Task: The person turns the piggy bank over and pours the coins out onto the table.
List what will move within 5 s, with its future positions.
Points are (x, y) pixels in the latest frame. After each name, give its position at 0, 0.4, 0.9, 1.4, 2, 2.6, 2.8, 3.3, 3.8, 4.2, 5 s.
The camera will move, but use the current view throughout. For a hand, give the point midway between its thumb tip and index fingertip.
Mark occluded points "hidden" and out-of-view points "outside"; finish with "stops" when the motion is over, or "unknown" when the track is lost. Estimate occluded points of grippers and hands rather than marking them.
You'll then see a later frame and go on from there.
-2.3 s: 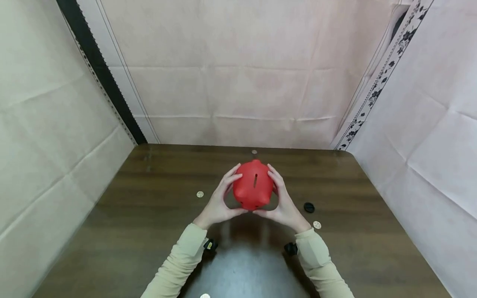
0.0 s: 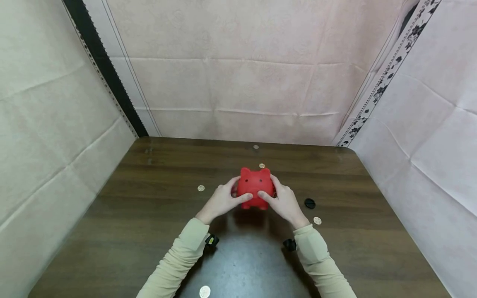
red piggy bank: (255, 188) (255, 185) (258, 178) (256, 177) (254, 186) (253, 186) (253, 186) (257, 183) (257, 187) (255, 196) (256, 179)

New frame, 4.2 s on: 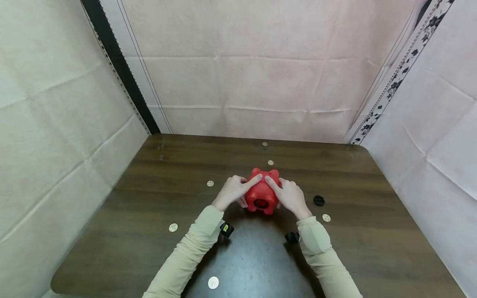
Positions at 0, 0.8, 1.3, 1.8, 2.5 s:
red piggy bank: (262, 192) (263, 175) (262, 177) (264, 179) (267, 166)
left hand: (256, 184) (255, 179) (255, 180) (254, 176) (256, 170)
right hand: (268, 183) (268, 181) (268, 182) (269, 176) (273, 173)

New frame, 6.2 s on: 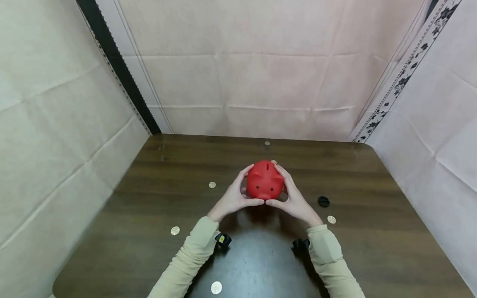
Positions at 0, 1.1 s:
red piggy bank: (265, 181) (270, 199)
left hand: (257, 183) (266, 198)
right hand: (269, 183) (273, 201)

